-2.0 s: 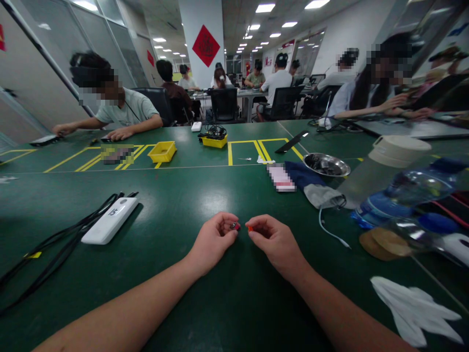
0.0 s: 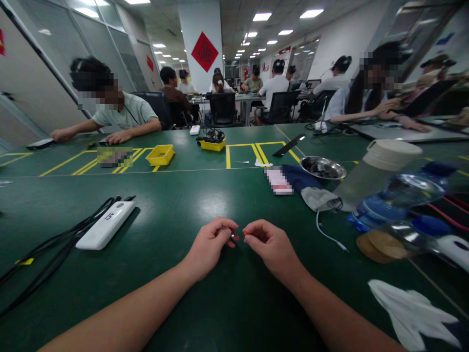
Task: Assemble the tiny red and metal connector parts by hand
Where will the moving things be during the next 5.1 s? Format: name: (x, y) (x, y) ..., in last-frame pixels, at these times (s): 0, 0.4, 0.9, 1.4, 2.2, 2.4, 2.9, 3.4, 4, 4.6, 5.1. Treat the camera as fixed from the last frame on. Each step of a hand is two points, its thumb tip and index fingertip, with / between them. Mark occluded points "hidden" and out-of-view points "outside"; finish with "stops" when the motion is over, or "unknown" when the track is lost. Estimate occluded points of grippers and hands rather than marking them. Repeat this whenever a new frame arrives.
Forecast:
left hand: (232, 230)/(238, 229) (233, 231)/(239, 224) (235, 234)/(237, 220) (235, 235)/(238, 223) (237, 236)/(233, 227) (236, 236)/(235, 226) (237, 236)/(234, 228) (238, 237)/(235, 229) (235, 236)/(233, 227) (240, 236)/(236, 229) (236, 233)/(236, 219)

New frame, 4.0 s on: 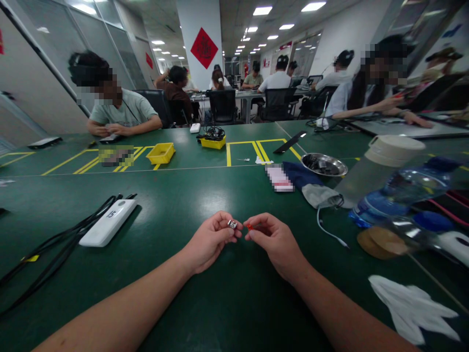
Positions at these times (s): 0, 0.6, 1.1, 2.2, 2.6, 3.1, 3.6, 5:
small metal connector with red tip: (232, 225) (231, 229) (234, 226) (237, 230) stops

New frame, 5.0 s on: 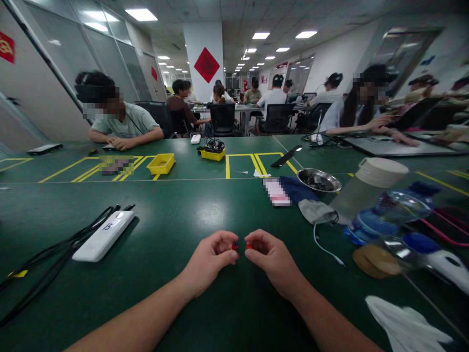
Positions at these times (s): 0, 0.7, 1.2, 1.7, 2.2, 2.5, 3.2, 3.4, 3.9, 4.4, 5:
small metal connector with red tip: (234, 249) (234, 246) (234, 247) (233, 242) (231, 241) (229, 240) (233, 242) (236, 245) stops
left hand: (238, 255)/(238, 241) (236, 252)/(235, 240) (233, 252)/(234, 238) (235, 249)/(234, 234) (233, 244)/(233, 231) (231, 240)/(233, 230) (233, 244)/(235, 234) (234, 245)/(238, 235) (238, 249)/(239, 236) (237, 245)/(239, 235) (236, 250)/(239, 236)

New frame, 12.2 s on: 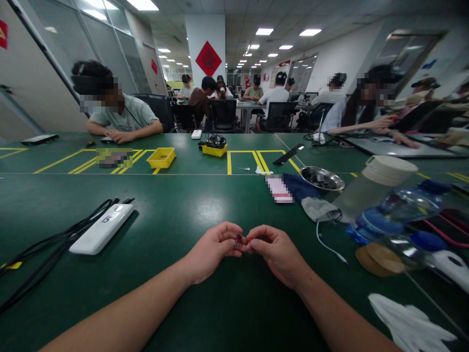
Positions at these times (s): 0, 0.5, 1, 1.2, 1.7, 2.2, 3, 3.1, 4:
left hand: (239, 244)/(242, 233) (238, 244)/(241, 234) (238, 239)/(239, 231) (235, 235)/(238, 230) (239, 240)/(240, 231) (238, 238)/(240, 231) (235, 234)/(237, 230) (237, 237)/(238, 230) (241, 248)/(243, 240)

